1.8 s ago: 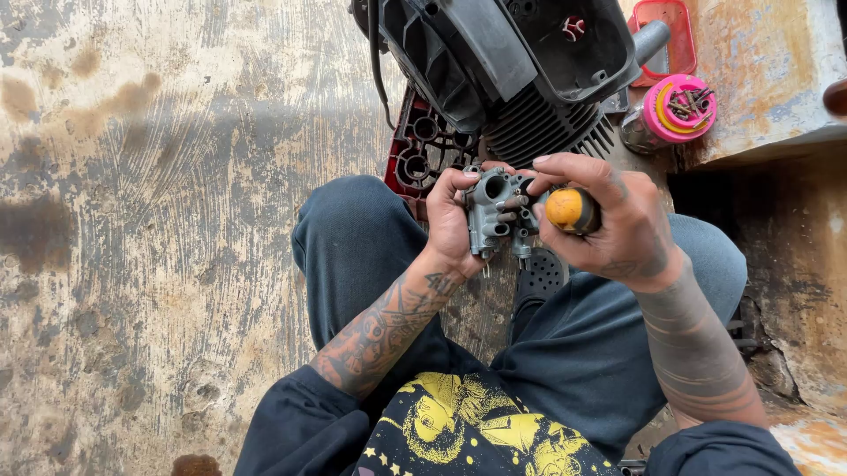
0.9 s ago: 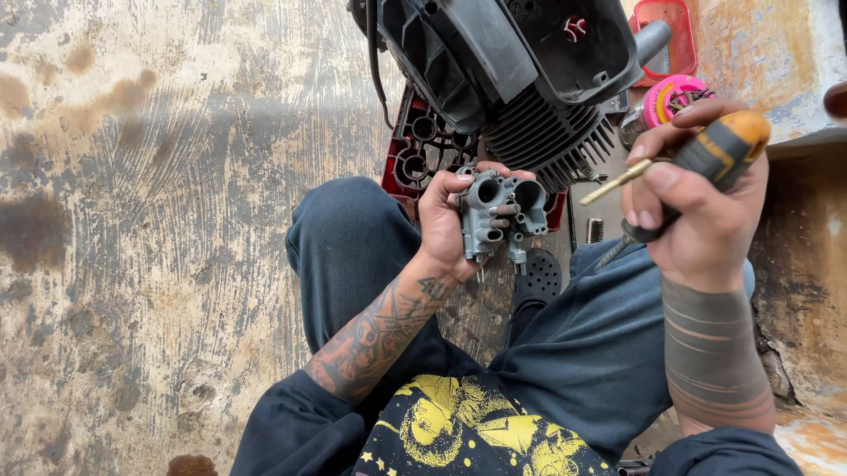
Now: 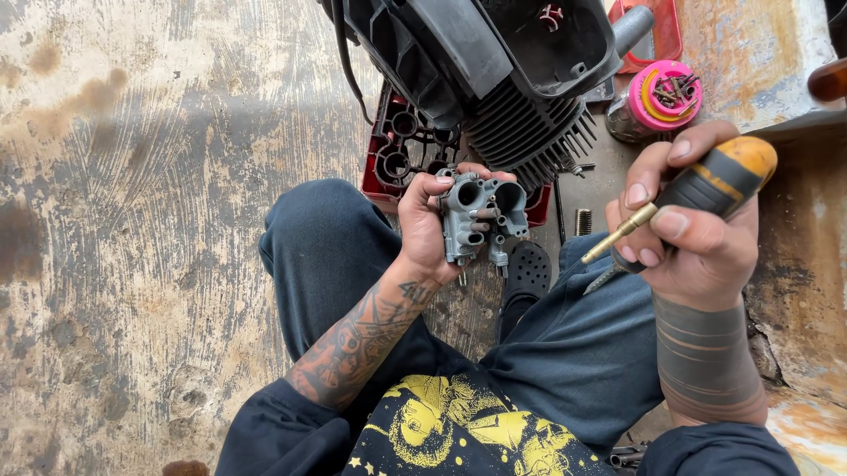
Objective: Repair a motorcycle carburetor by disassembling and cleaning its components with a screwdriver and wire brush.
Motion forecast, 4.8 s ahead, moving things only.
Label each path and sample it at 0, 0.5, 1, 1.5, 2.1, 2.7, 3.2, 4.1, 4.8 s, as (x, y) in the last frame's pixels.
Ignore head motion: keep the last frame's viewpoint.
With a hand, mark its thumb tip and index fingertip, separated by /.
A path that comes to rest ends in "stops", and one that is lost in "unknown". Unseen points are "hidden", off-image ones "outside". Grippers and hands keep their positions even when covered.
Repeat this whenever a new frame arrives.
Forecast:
grey metal carburetor body: (482, 217) (476, 216) (478, 216) (477, 216) (477, 218) (478, 222) (424, 229) (314, 242) (331, 212)
screwdriver with black and orange handle: (688, 209) (682, 251) (684, 251) (682, 241) (680, 229) (659, 233) (560, 278) (433, 274) (422, 261)
long brass jet tube: (619, 234) (596, 286) (605, 294) (609, 286) (607, 270) (591, 253) hidden hidden hidden
left hand: (447, 181)/(484, 180) (440, 182)/(476, 180) (445, 182)/(476, 180) (443, 181)/(474, 181) (443, 183)/(479, 180) (443, 187)/(482, 183) (393, 197)/(433, 190) (272, 222)/(309, 208) (292, 189)/(328, 177)
right hand: (662, 217)/(682, 164) (634, 276)/(674, 230) (642, 283)/(679, 230) (645, 274)/(676, 221) (641, 262)/(667, 206) (605, 245)/(634, 210) (538, 294)/(536, 273) (431, 289)/(431, 270) (418, 268)/(424, 250)

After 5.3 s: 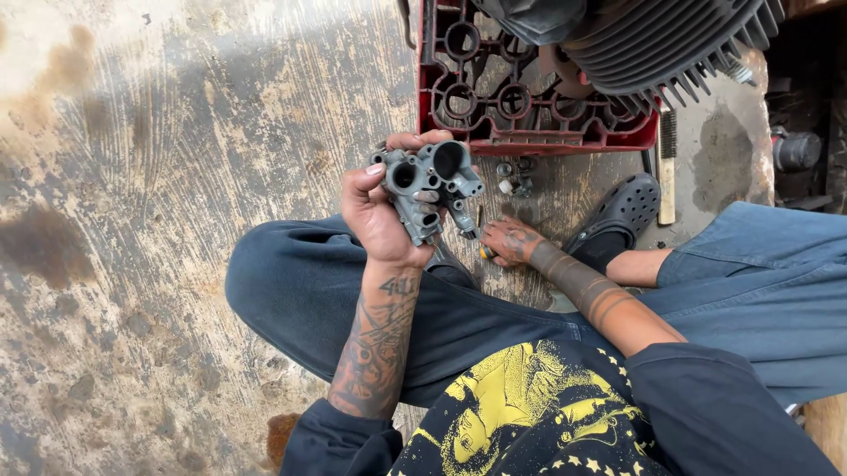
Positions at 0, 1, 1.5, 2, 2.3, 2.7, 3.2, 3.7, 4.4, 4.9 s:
grey metal carburetor body: (426, 188) (430, 226) (414, 236) (419, 235) (420, 236) (432, 241) (432, 236) (423, 242) (430, 247) (430, 245)
screwdriver with black and orange handle: (487, 251) (571, 217) (563, 246) (559, 244) (558, 244) (570, 244) stops
left hand: (373, 171)/(416, 142) (399, 217)/(430, 189) (389, 234)/(410, 195) (408, 235)/(426, 196) (411, 237)/(429, 198) (437, 244)/(452, 206) (434, 238)/(450, 199) (420, 245)/(437, 206) (433, 255)/(446, 214) (434, 256)/(448, 213)
right hand: (491, 262)/(480, 236) (626, 217)/(602, 189) (621, 226)/(568, 238) (602, 258)/(572, 233) (600, 259)/(570, 234) (606, 263)/(585, 234) (589, 273)/(585, 236) (601, 263)/(574, 240) (610, 268)/(582, 246) (606, 263)/(579, 244)

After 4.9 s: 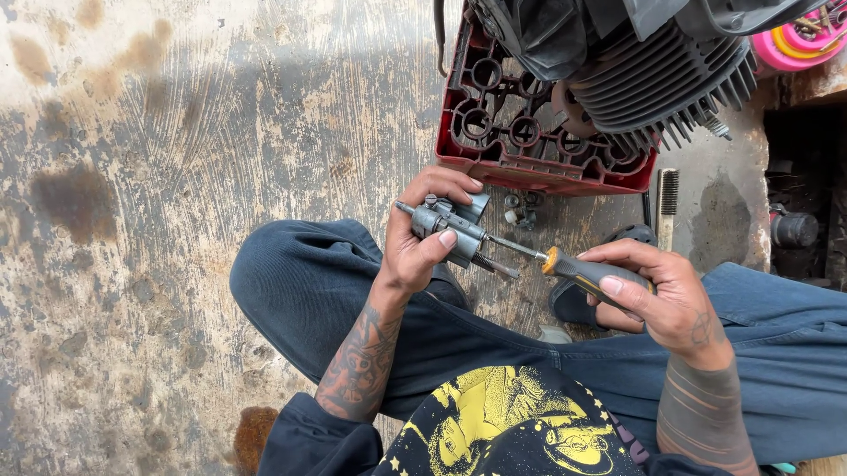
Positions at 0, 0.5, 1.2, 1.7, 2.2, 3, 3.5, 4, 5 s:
grey metal carburetor body: (450, 227) (449, 229) (448, 230) (448, 224) (462, 223) (472, 230) (476, 233) (485, 237) (506, 249)
left hand: (453, 234)/(469, 206) (453, 235)/(469, 207) (452, 239)/(469, 208) (450, 227)/(468, 201) (467, 222)/(479, 197) (480, 229)/(492, 207) (485, 234)/(495, 211) (495, 239)/(504, 218) (513, 248)/(526, 226)
right hand: (604, 284)/(582, 265) (606, 284)/(584, 262) (597, 291)/(587, 260) (585, 284)/(595, 257) (591, 272)/(593, 237) (581, 269)/(599, 254) (576, 272)/(599, 257) (568, 278)/(580, 235) (533, 265)/(540, 257)

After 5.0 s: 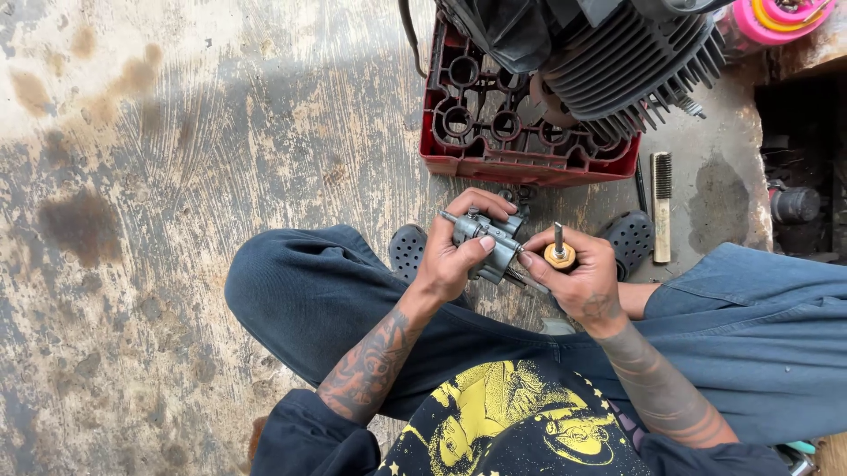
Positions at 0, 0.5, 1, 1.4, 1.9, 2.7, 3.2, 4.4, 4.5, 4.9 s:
right hand: (519, 258)/(526, 250) (524, 261)/(529, 256) (518, 263)/(522, 258) (526, 262)/(531, 260) (526, 263)/(528, 264) (527, 262)/(528, 262) (528, 266)/(532, 257) (534, 263)/(536, 269) (532, 259)/(531, 264) (527, 262)/(530, 256)

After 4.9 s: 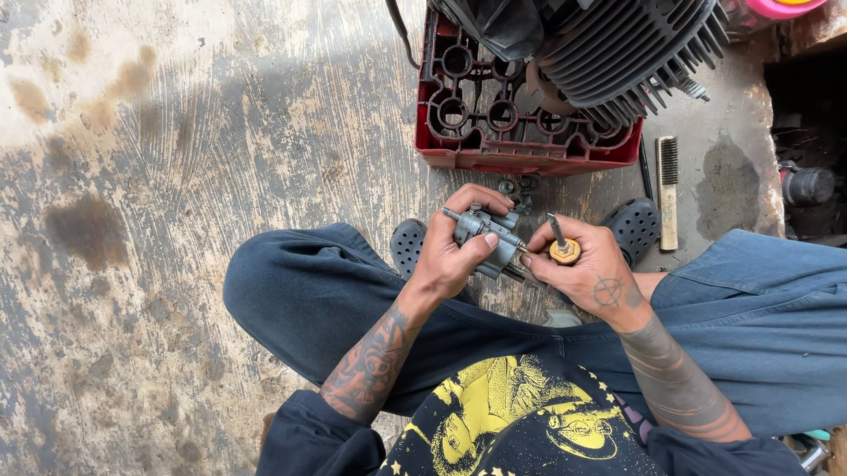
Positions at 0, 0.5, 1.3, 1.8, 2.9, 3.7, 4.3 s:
grey metal carburetor body: (488, 242) (467, 229) (438, 221) (413, 208) (414, 211) (415, 209) (431, 207)
screwdriver with black and orange handle: (564, 249) (602, 250) (632, 261) (534, 227) (535, 246) (561, 244) (561, 244)
small brass jet: (523, 247) (551, 252) (606, 287) (510, 239) hidden hidden hidden
left hand: (496, 239)/(506, 214) (463, 224)/(484, 201) (391, 198)/(436, 182) (368, 191)/(404, 170) (368, 195)/(404, 173) (370, 195)/(405, 174) (387, 185)/(423, 166)
right hand: (525, 256)/(528, 250) (562, 262)/(558, 258) (611, 301)/(604, 285) (520, 244)/(525, 247) (535, 250)/(538, 238) (510, 243)/(510, 236) (505, 244)/(515, 244)

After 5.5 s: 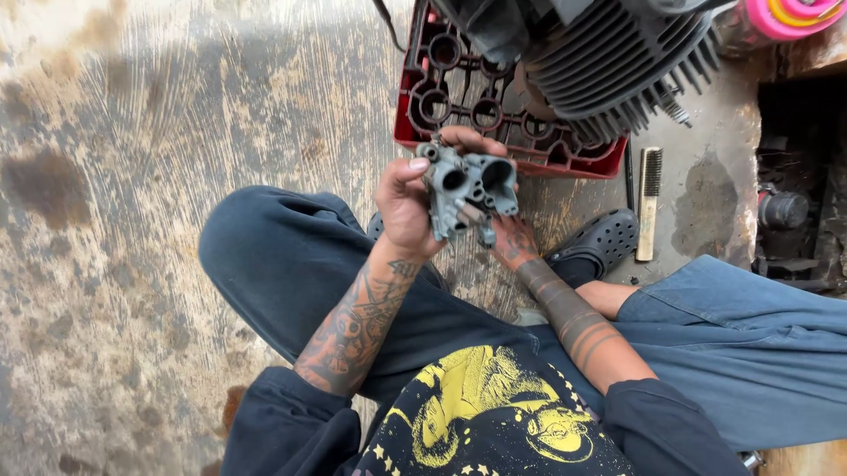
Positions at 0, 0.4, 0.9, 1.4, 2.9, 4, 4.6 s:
grey metal carburetor body: (467, 192) (452, 210) (437, 212) (384, 213) (379, 224) (401, 223) (363, 302)
wire brush with pale wooden handle: (648, 204) (648, 204) (648, 204) (648, 204) (673, 201) (588, 243) (520, 349)
left hand: (416, 170)/(476, 140) (416, 198)/(443, 174) (384, 198)/(430, 165) (318, 199)/(371, 159) (327, 204)/(404, 180) (361, 214)/(382, 192) (340, 299)/(362, 240)
right hand: (483, 239)/(486, 216) (465, 226)/(481, 199) (495, 243)/(504, 218) (506, 238)/(512, 216) (639, 199)/(644, 201) (605, 192)/(617, 196) (526, 251)/(545, 236)

